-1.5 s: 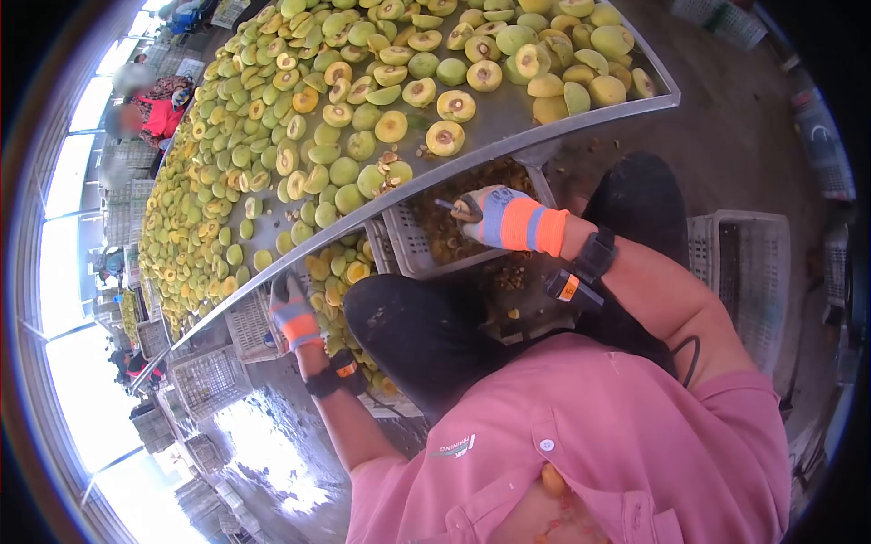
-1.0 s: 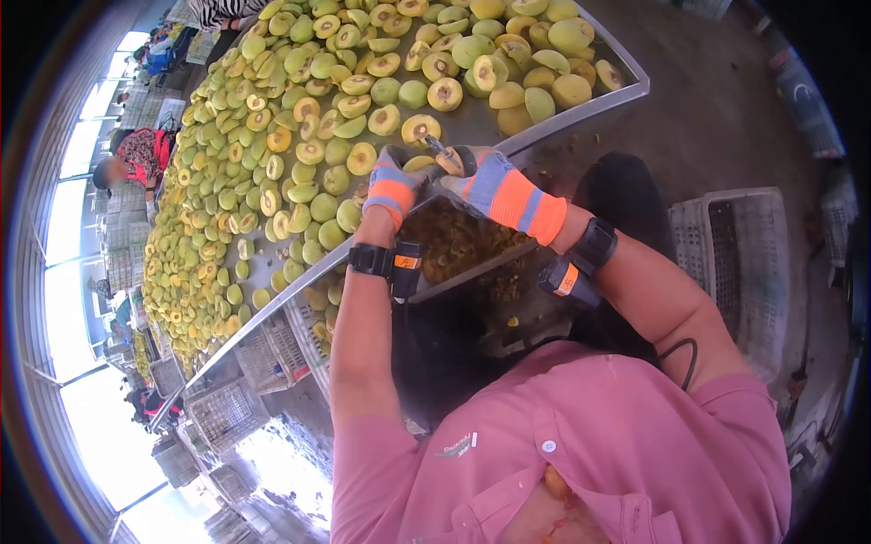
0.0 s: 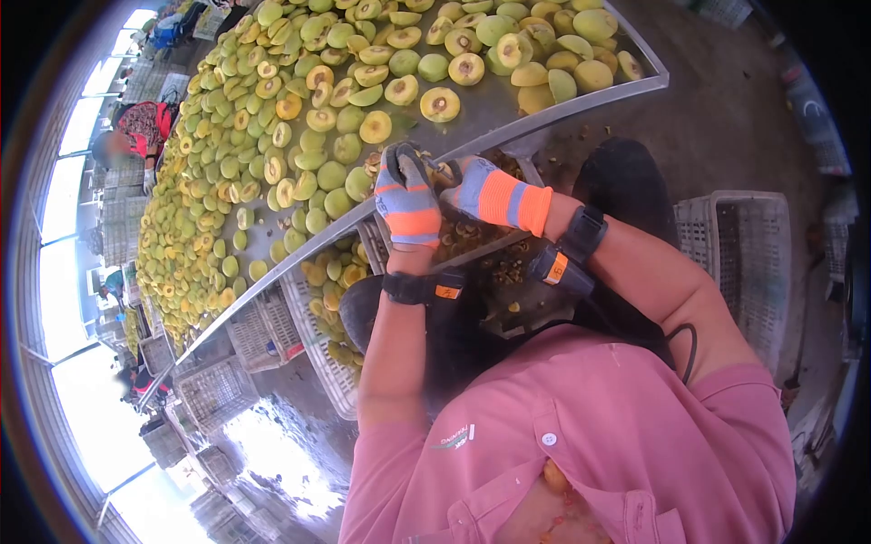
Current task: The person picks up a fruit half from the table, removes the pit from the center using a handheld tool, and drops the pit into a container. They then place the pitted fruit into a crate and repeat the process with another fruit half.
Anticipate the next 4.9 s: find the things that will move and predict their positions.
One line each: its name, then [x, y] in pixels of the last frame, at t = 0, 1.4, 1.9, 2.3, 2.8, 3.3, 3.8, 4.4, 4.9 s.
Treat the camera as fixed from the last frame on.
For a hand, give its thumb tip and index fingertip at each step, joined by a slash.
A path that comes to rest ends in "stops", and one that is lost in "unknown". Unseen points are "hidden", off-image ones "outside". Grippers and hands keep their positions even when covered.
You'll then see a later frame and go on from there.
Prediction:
wooden-handled pitting tool: [441, 174] [439, 202] [444, 224] [441, 197] [447, 158] [442, 163] [453, 184] [472, 179] [521, 180]
yellow-green fruit half: [376, 126] [376, 126] [376, 126] [383, 119] [411, 143] [417, 162] hidden hidden hidden
left hand: [408, 154]/[415, 147] [412, 173]/[417, 165] [312, 247]/[285, 243] [394, 125]/[364, 112] [405, 137]/[402, 122] [388, 145]/[404, 135] [406, 160]/[406, 157] [426, 151]/[426, 145] [489, 138]/[491, 132]
right hand: [441, 198]/[439, 184] [451, 229]/[448, 239] [456, 235]/[463, 229] [448, 219]/[446, 201] [445, 176]/[444, 167] [440, 181]/[441, 163] [444, 207]/[433, 198] [462, 202]/[453, 191] [523, 225]/[509, 212]

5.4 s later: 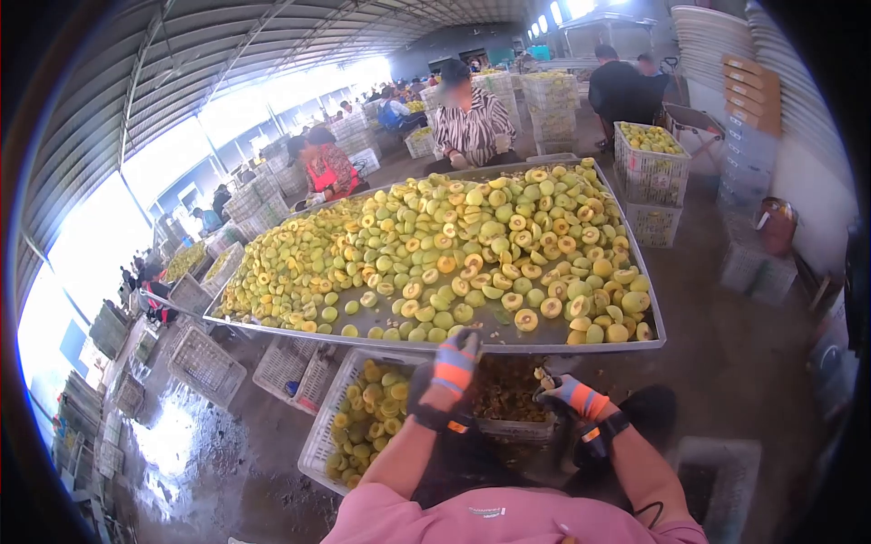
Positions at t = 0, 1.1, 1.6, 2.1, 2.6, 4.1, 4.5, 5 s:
wooden-handled pitting tool: [546, 381] hidden hidden hidden hidden hidden [533, 310] [519, 314]
yellow-green fruit half: [525, 320] hidden hidden hidden hidden [486, 313] [510, 330] [497, 322]
left hand: [476, 338]/[474, 338] [99, 438]/[92, 411] [116, 487]/[112, 461] [121, 438]/[111, 400] [141, 448]/[105, 418] [493, 321]/[492, 301] [509, 339]/[516, 296] [496, 315]/[495, 303]
right hand: [539, 396]/[538, 395] [432, 469]/[418, 445] [474, 375]/[450, 335] [526, 333]/[490, 282] [510, 282]/[477, 246] [573, 305]/[580, 300] [522, 319]/[522, 319] [507, 318]/[509, 315]

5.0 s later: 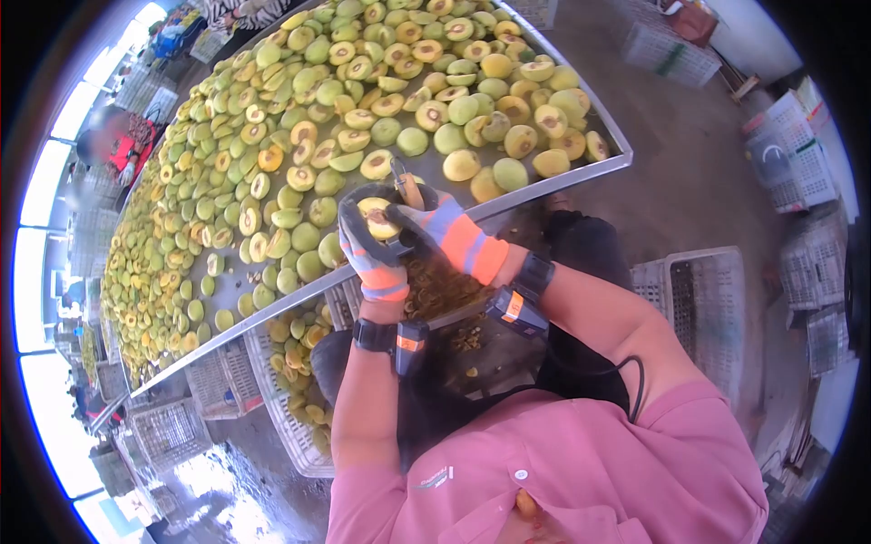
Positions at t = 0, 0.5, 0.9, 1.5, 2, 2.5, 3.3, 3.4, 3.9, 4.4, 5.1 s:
wooden-handled pitting tool: [407, 188] [392, 224] [400, 215] hidden hidden [362, 297] [374, 299] [382, 299] [394, 301] [420, 286] [436, 281]
yellow-green fruit half: [378, 218] [359, 226] [370, 219] [340, 235] [333, 266] [326, 302] [343, 303] [337, 293] [371, 298] [400, 279] [418, 276]
left hand: [373, 216]/[359, 196] [318, 209]/[342, 195] [357, 210]/[354, 191] [343, 232]/[339, 225] [307, 277]/[304, 268] [276, 287]/[301, 268] [318, 277]/[334, 273] [337, 278]/[340, 273] [358, 261]/[374, 264] [392, 261]/[399, 258] [409, 264]/[420, 257]
right hand: [390, 205]/[391, 195] [394, 256]/[393, 240] [399, 239]/[401, 222] [390, 242]/[380, 223] [370, 281]/[358, 257] [373, 322]/[364, 304] [372, 324]/[378, 297] [372, 327]/[379, 301] [395, 325]/[387, 311] [420, 311]/[421, 303] [443, 311]/[445, 295]

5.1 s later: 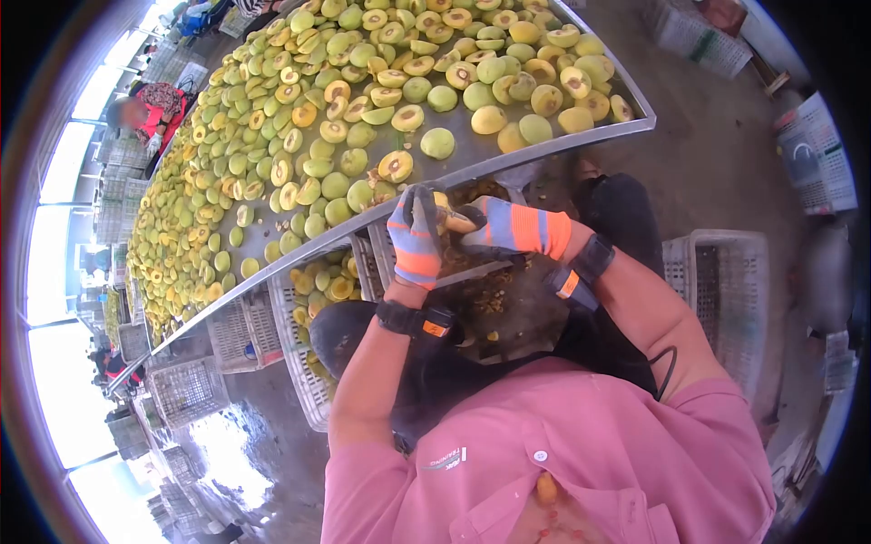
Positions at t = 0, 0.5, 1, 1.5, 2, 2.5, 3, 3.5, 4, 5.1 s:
wooden-handled pitting tool: [459, 222] [447, 227] [449, 217] [454, 198] [457, 212] [451, 217] [470, 195] [447, 219] [444, 225] [467, 250]
yellow-green fruit half: [440, 209] [400, 237] hidden hidden hidden hidden hidden hidden hidden hidden
yellow-green fruit half: hidden hidden [358, 190] [372, 189] [427, 209] [429, 203] [434, 201] [414, 222] [429, 218] [431, 248]
left hand: [432, 196]/[443, 193] [378, 229]/[377, 215] [363, 199]/[344, 185] [373, 206]/[369, 180] [404, 204]/[419, 190] [440, 209]/[426, 183] [440, 218]/[419, 176] [404, 211]/[403, 195] [417, 200]/[425, 194] [445, 233]/[456, 218]
right hand: [464, 250]/[467, 238] [452, 255]/[454, 262] [454, 236]/[455, 226] [453, 220]/[451, 211] [457, 237]/[458, 223] [450, 238]/[446, 221] [455, 211]/[453, 221] [444, 237]/[444, 216] [440, 247]/[434, 234] [469, 275]/[470, 266]

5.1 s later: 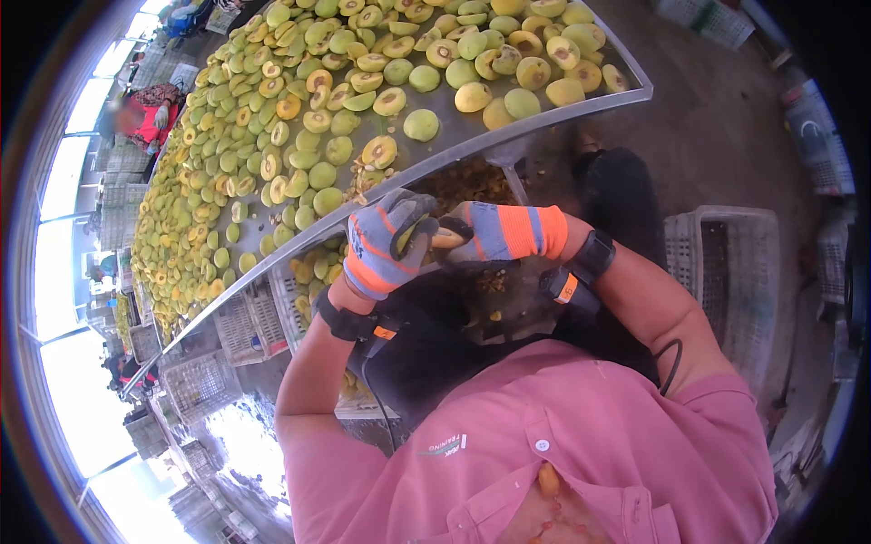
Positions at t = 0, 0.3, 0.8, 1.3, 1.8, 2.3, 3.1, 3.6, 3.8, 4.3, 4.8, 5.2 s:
wooden-handled pitting tool: [446, 238] [438, 231] [441, 227] [424, 240] [430, 215] [442, 183] [411, 198] [417, 216] [417, 219] [421, 228] [426, 233] [416, 244]
yellow-green fruit half: [407, 238] [411, 216] [426, 204] [410, 229] hidden hidden hidden hidden hidden hidden hidden hidden
yellow-green fruit half: [378, 152] [378, 152] [378, 152] [378, 152] [378, 152] [383, 146] [392, 220] [395, 222] [397, 221] [391, 217] [397, 223] [402, 229]
left hand: [421, 221]/[431, 205] [409, 210]/[410, 190] [413, 193]/[425, 186] [391, 215]/[405, 208] [272, 304]/[269, 297] [388, 154]/[361, 136] [348, 206]/[372, 192] [353, 202]/[372, 195] [359, 198]/[379, 195] [383, 195]/[389, 193] [405, 195]/[408, 189] [387, 212]/[402, 211]
right hand: [448, 264]/[452, 253] [440, 258]/[440, 253] [440, 255]/[434, 246] [427, 266]/[425, 275] [426, 233]/[427, 231] [435, 204]/[433, 197] [398, 214]/[397, 217] [420, 242]/[413, 227] [421, 244]/[416, 228] [421, 255]/[417, 250] [419, 260]/[425, 259] [423, 263]/[435, 274]

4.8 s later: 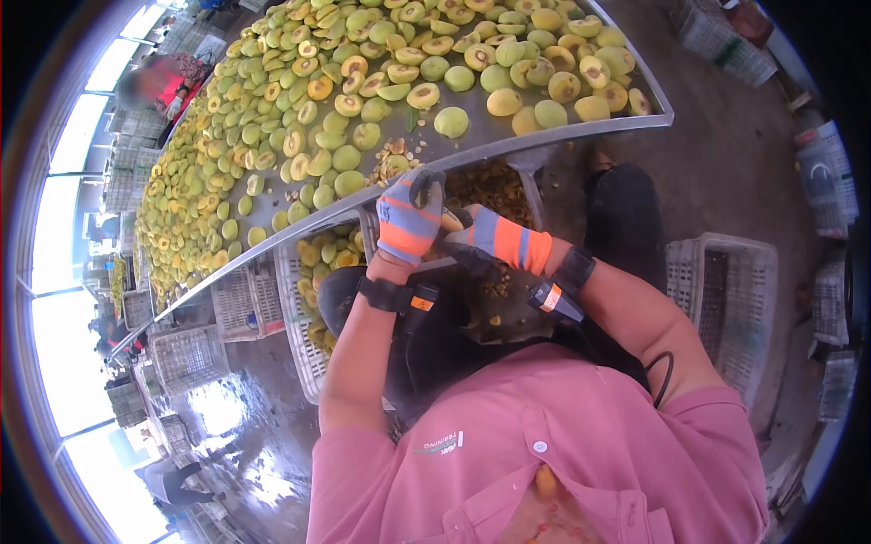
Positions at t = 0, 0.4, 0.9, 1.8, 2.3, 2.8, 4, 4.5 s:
wooden-handled pitting tool: [450, 222] [443, 229] [450, 255] [456, 223] [454, 218] [459, 204] [472, 172] [501, 155]
yellow-green fruit half: [422, 209] [428, 214] [432, 246] hidden hidden hidden hidden hidden
yellow-green fruit half: [395, 167] [395, 167] [395, 167] [395, 167] [395, 167] [395, 167] [395, 167] [452, 144]
left hand: [434, 182]/[437, 178] [419, 194]/[433, 196] [430, 219]/[445, 225] [324, 234]/[302, 232] [409, 162]/[384, 145] [437, 156]/[422, 140] [422, 165]/[417, 154] [450, 142]/[423, 131]
right hand: [441, 246]/[445, 247] [448, 248]/[457, 261] [453, 274]/[448, 285] [460, 243]/[466, 234] [456, 236]/[457, 227] [461, 224]/[460, 210] [464, 194]/[470, 181] [492, 174]/[495, 164]

